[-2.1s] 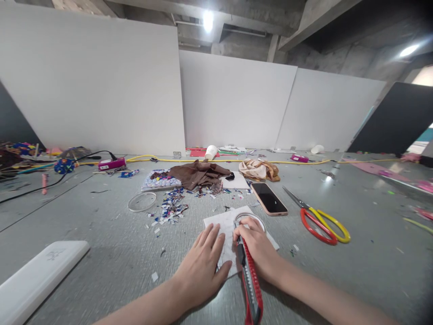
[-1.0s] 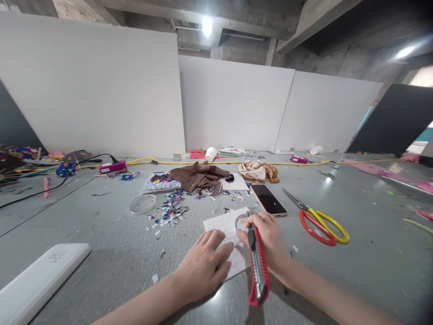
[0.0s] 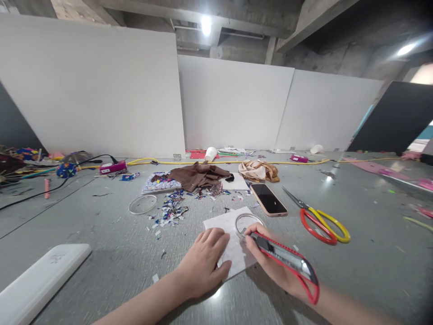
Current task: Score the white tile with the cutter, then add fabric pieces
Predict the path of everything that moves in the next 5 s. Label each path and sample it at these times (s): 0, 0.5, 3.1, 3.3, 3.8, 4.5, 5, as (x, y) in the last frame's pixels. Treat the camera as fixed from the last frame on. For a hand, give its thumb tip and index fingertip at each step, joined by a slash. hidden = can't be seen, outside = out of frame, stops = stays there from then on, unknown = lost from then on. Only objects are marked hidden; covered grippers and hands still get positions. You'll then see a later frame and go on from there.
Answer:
red utility knife: (284, 258) (273, 270) (273, 254) (267, 265) (263, 274) (275, 243) (274, 252)
white ring: (250, 227) (250, 227) (250, 227) (249, 228) (257, 215) (267, 199) (259, 208)
left hand: (229, 261)/(236, 243) (229, 261)/(233, 257) (231, 262)/(235, 253) (229, 262)/(238, 251) (228, 262)/(236, 249) (228, 263)/(237, 242) (229, 262)/(237, 242)
right hand: (248, 237)/(248, 240) (244, 248)/(246, 247) (249, 225)/(249, 231) (249, 241)/(250, 241) (256, 228)/(251, 234) (264, 213)/(262, 219) (256, 221)/(257, 227)

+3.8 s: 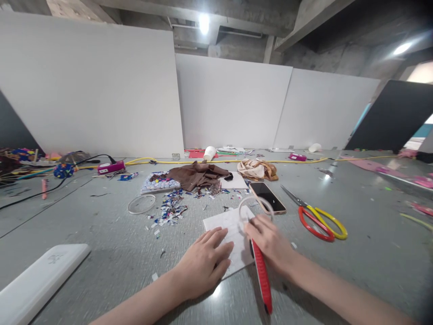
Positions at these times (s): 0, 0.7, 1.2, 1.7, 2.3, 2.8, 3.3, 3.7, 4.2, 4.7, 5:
red utility knife: (261, 271) (273, 240) (273, 250) (271, 277) (267, 282) (264, 263) (264, 267) (272, 249) (264, 263) (262, 271) (260, 273)
white ring: (256, 213) (266, 198) (258, 207) (236, 229) (245, 232) (257, 222) (262, 228) (265, 233) stops
left hand: (226, 260)/(235, 247) (227, 261)/(236, 240) (228, 260)/(236, 240) (223, 249)/(227, 250) (222, 251)/(225, 249) (232, 265)/(235, 251) (227, 260)/(223, 252) (227, 260)/(223, 252) (227, 260)/(224, 252) (228, 260)/(225, 253) (228, 259)/(241, 250)
right hand: (254, 226)/(250, 233) (262, 211)/(261, 218) (254, 220)/(256, 225) (240, 246)/(245, 253) (241, 244)/(243, 252) (250, 230)/(249, 235) (249, 233)/(248, 236) (248, 227)/(248, 233) (247, 236)/(241, 241) (247, 245)/(241, 244) (244, 240)/(240, 246)

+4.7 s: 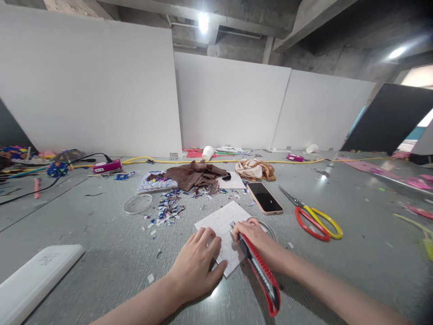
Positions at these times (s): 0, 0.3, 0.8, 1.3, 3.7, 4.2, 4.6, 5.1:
red utility knife: (259, 271) (257, 273) (247, 276) (246, 265) (269, 273) (269, 273) (270, 270) (264, 259)
left hand: (225, 261)/(222, 253) (225, 259)/(238, 250) (226, 258)/(234, 252) (226, 259)/(237, 248) (225, 255)/(233, 250) (225, 255)/(234, 250) (225, 255)/(233, 250) (221, 265)/(226, 245)
right hand: (244, 246)/(238, 244) (241, 240)/(237, 246) (239, 234)/(235, 243) (244, 232)/(237, 235) (244, 253)/(250, 250) (242, 250)/(247, 252) (244, 251)/(247, 250) (244, 227)/(246, 232)

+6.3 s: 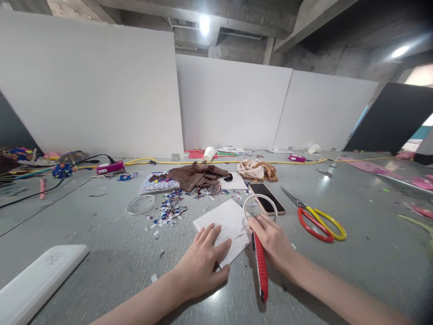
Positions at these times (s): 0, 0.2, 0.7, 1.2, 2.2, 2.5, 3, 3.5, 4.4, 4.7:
red utility knife: (260, 264) (259, 263) (271, 252) (271, 275) (269, 274) (266, 265) (266, 256) (266, 258) stops
white ring: (260, 211) (260, 212) (265, 206) (244, 219) (259, 225) stops
left hand: (223, 268)/(232, 244) (223, 267)/(232, 244) (220, 268)/(234, 243) (217, 244)/(221, 233) (219, 246)/(220, 227) (226, 256)/(232, 246) (222, 262)/(231, 252) (225, 261)/(230, 252) (238, 267)/(240, 243) (237, 271)/(240, 241)
right hand: (250, 229)/(249, 233) (249, 229)/(248, 233) (261, 222)/(262, 231) (249, 239)/(250, 248) (248, 237)/(248, 245) (248, 231)/(249, 238) (245, 232)/(247, 234) (244, 232)/(246, 234) (243, 233)/(245, 237) (242, 235)/(245, 237)

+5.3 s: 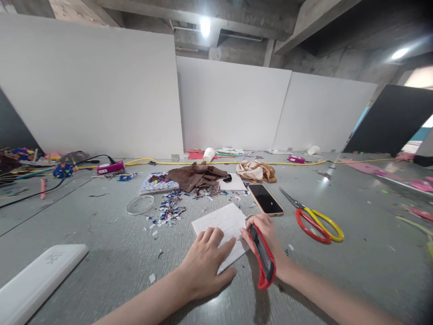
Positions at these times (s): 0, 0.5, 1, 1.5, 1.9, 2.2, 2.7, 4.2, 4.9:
red utility knife: (262, 255) (272, 252) (275, 259) (267, 263) (264, 267) (261, 267) (260, 266) hidden (254, 268)
left hand: (236, 271)/(239, 243) (236, 271)/(238, 241) (229, 265)/(231, 251) (229, 266)/(232, 251) (229, 266)/(232, 251) (229, 265)/(231, 252) (229, 266)/(231, 253) (229, 264)/(231, 252) (225, 264)/(233, 243)
right hand: (244, 228)/(247, 231) (250, 225)/(254, 225) (243, 240)/(242, 240) (245, 250)/(245, 244) (243, 250)/(244, 245) (239, 250)/(243, 246) (238, 251)/(242, 246) unknown

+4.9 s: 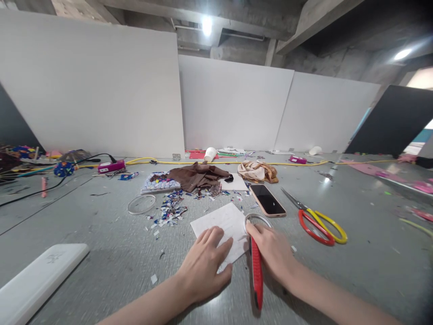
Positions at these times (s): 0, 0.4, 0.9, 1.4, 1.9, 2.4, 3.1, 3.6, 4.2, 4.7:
red utility knife: (256, 269) (258, 273) (258, 275) (255, 276) (269, 250) (269, 253) (264, 260) (260, 260) (266, 272) (266, 277)
white ring: (259, 228) (261, 218) (263, 218) (265, 219) (269, 205) (264, 209) (256, 216) (253, 223) (245, 220) (244, 228)
left hand: (228, 265)/(236, 244) (227, 267)/(235, 245) (228, 268)/(235, 247) (228, 268)/(235, 248) (227, 269)/(238, 243) (234, 272)/(236, 238) (221, 251)/(225, 243) (225, 253)/(230, 222) (220, 233)/(222, 222) (223, 246)/(227, 252)
right hand: (258, 236)/(249, 238) (255, 235)/(248, 237) (257, 235)/(247, 237) (261, 233)/(250, 236) (269, 222)/(262, 226) (264, 225)/(259, 229) (256, 231)/(255, 237) (249, 230)/(252, 238) (251, 236)/(251, 242) (248, 246)/(247, 250)

